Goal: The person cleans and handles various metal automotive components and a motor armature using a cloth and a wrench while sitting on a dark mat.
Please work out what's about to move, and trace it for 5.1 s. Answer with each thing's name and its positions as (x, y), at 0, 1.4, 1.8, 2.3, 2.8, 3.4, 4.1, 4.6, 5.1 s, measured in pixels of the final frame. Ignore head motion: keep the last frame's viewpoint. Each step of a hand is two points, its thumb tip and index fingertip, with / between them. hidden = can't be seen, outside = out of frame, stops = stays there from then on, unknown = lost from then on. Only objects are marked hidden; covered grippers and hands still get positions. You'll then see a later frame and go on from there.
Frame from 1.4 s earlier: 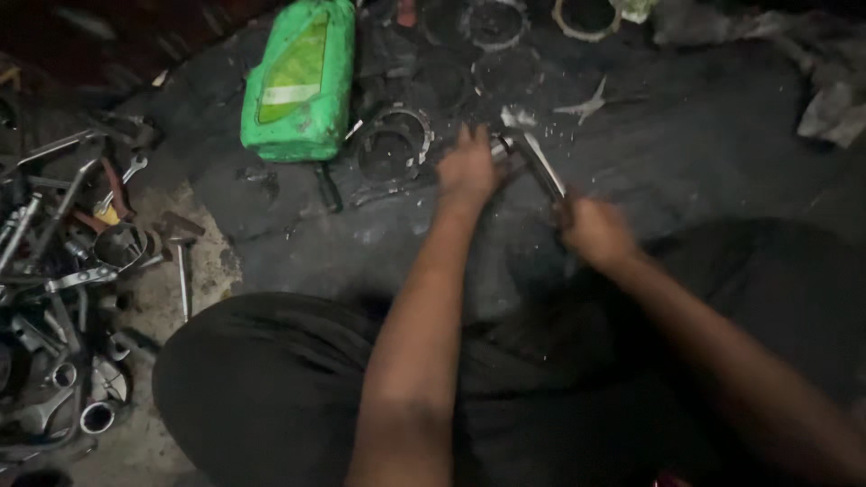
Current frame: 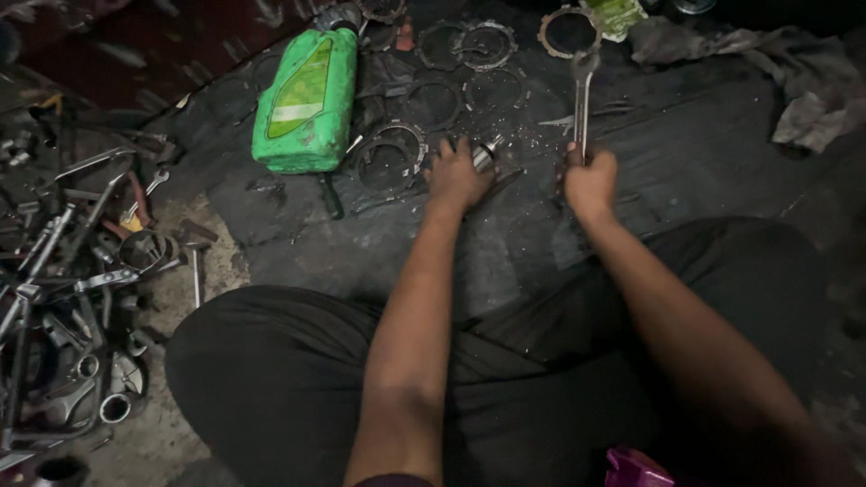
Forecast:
large steel open-end wrench: (582, 114) (558, 131) (554, 133) (514, 145) (552, 107) (576, 101) (552, 151) (526, 150) (523, 154)
left hand: (495, 174)/(461, 135) (480, 171)/(466, 145) (477, 167)/(469, 150) (485, 167)/(468, 153) (475, 160)/(467, 154) (480, 159)/(467, 152) (474, 168)/(467, 155) (468, 153)/(458, 143) (471, 167)/(458, 150)
right hand: (569, 143)/(565, 159) (551, 153)/(547, 168) (549, 155)/(544, 167) (528, 167)/(538, 173) (549, 151)/(551, 166) (562, 158)/(559, 159) (565, 174)/(566, 182) (548, 179)/(556, 181) (535, 177)/(547, 188)

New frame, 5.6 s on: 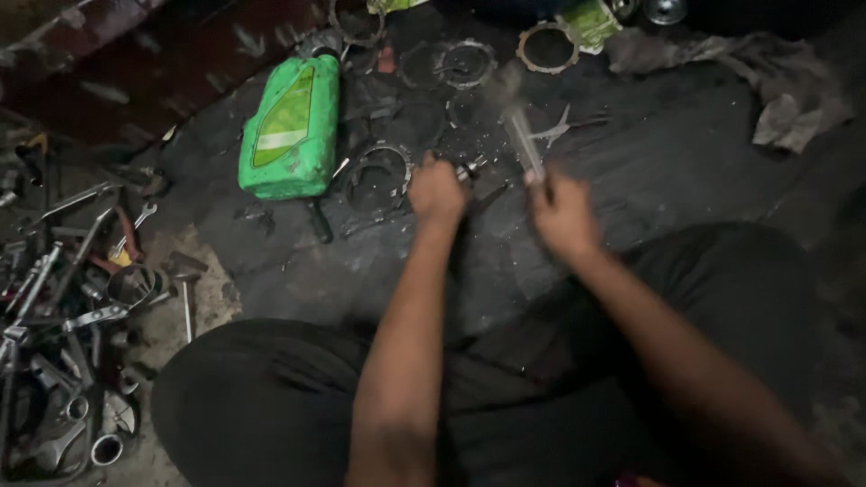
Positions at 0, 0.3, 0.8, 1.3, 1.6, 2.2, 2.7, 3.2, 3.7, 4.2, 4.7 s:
large steel open-end wrench: (524, 139) (522, 189) (519, 192) (504, 166) (509, 178) (629, 130) (612, 131) (613, 133) (601, 140) (581, 144) (502, 177)
left hand: (461, 185)/(446, 177) (463, 182)/(448, 171) (460, 191)/(443, 175) (451, 187)/(439, 175) (460, 195)/(439, 173) (446, 199)/(439, 164) (448, 200)/(439, 162) (454, 196)/(436, 162) (460, 208)/(441, 171) (447, 193)/(436, 160) (445, 188)/(434, 164)
right hand: (529, 185)/(539, 201) (536, 204)/(545, 201) (531, 213)/(543, 223) (515, 202)/(515, 211) (524, 214)/(527, 216) (601, 152)/(592, 154) (588, 155)/(580, 157) (590, 156)/(581, 158) (582, 158)/(574, 162) (564, 167)/(558, 171) (517, 207)/(518, 181)

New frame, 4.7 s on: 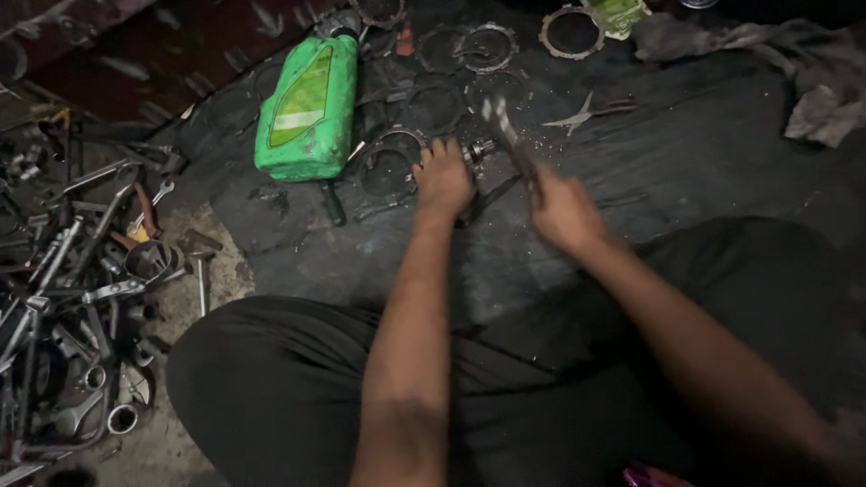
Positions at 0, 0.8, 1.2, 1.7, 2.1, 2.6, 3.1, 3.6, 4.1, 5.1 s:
large steel open-end wrench: (521, 158) (586, 44) (525, 182) (529, 128) (502, 178) (554, 102) (617, 122) (560, 128) (551, 137) hidden
metal motor armature: (460, 157) (460, 151) (453, 165) (457, 165) (448, 167) (455, 180) (453, 167) (470, 154) stops
left hand: (461, 169)/(450, 143) (456, 164)/(447, 140) (452, 160)/(447, 140) (459, 163)/(456, 143) (458, 178)/(451, 154) (454, 185)/(445, 155) (458, 179)/(448, 146) (474, 181)/(462, 142) (479, 176)/(458, 141) (465, 163)/(457, 146)
right hand: (535, 190)/(537, 163) (601, 111)/(608, 107) (553, 198)/(561, 197) (544, 163)/(555, 164) (532, 205)/(543, 206) (568, 144)/(562, 155) (607, 137)/(631, 152) (567, 152)/(580, 164) (556, 170)/(565, 182) (633, 70)/(636, 64)

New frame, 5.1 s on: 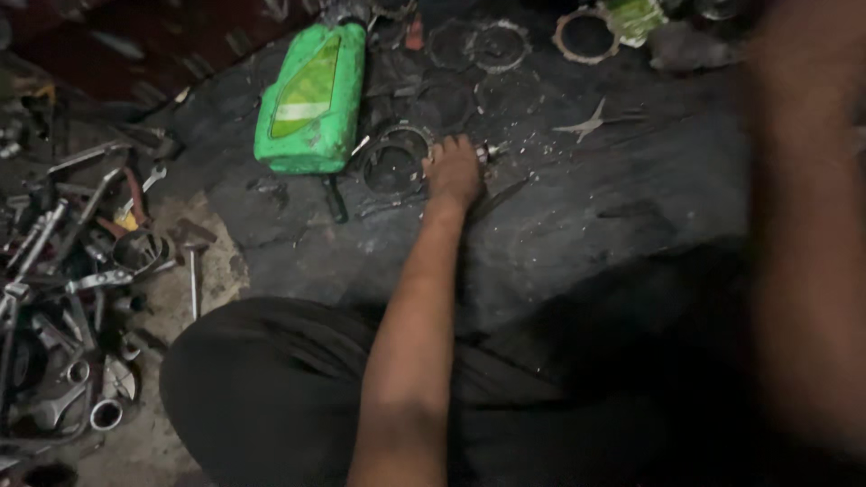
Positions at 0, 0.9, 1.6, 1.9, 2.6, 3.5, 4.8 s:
large steel open-end wrench: hidden hidden (599, 141) (604, 114) hidden (705, 76) (540, 151)
right hand: (646, 75)/(648, 70) outside (593, 154)/(587, 164) (597, 144)/(584, 163) (628, 126)/(640, 119) (675, 105)/(673, 106) (561, 175)/(571, 186)

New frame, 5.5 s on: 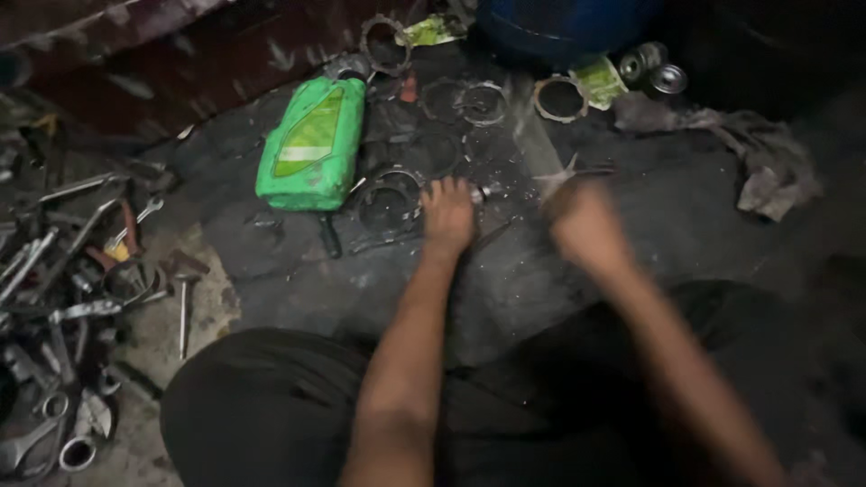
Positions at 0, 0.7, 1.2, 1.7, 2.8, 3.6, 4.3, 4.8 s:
large steel open-end wrench: (540, 152) (804, 80) (605, 155) (582, 164) (533, 181) hidden hidden (523, 226)
left hand: (470, 199)/(466, 183) (481, 211)/(467, 181) (483, 211)/(456, 173) (489, 211)/(462, 170) (483, 205)/(461, 177) (467, 205)/(459, 177) stops
right hand: (577, 183)/(583, 186) (730, 109)/(702, 123) (593, 182)/(584, 202) (575, 188)/(570, 204) (545, 201)/(551, 216) (565, 192)/(578, 175) (595, 197)/(594, 192) (554, 233)/(563, 229)

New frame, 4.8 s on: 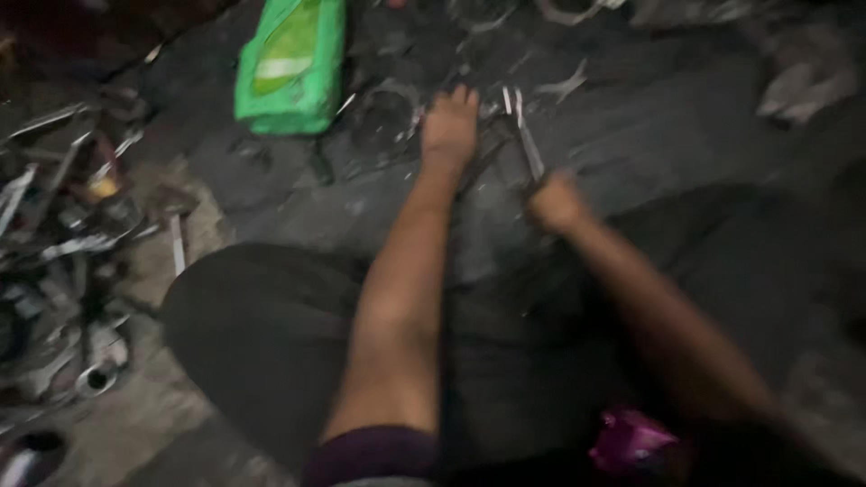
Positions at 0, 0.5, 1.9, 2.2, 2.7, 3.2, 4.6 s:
large steel open-end wrench: (529, 149) (712, 55) outside (596, 15) (586, 52) (576, 85) (593, 64)
left hand: (473, 128)/(468, 100) (485, 121)/(480, 91) (469, 124)/(464, 104) (467, 127)/(463, 108) (471, 120)/(467, 99) (466, 125)/(460, 98) (494, 142)/(471, 105)
right hand: (562, 155)/(571, 151) (677, 69)/(672, 94) (666, 41)/(656, 34) (591, 69)/(595, 68) (570, 129)/(576, 125) (583, 131)/(591, 143) (593, 100)/(597, 109)

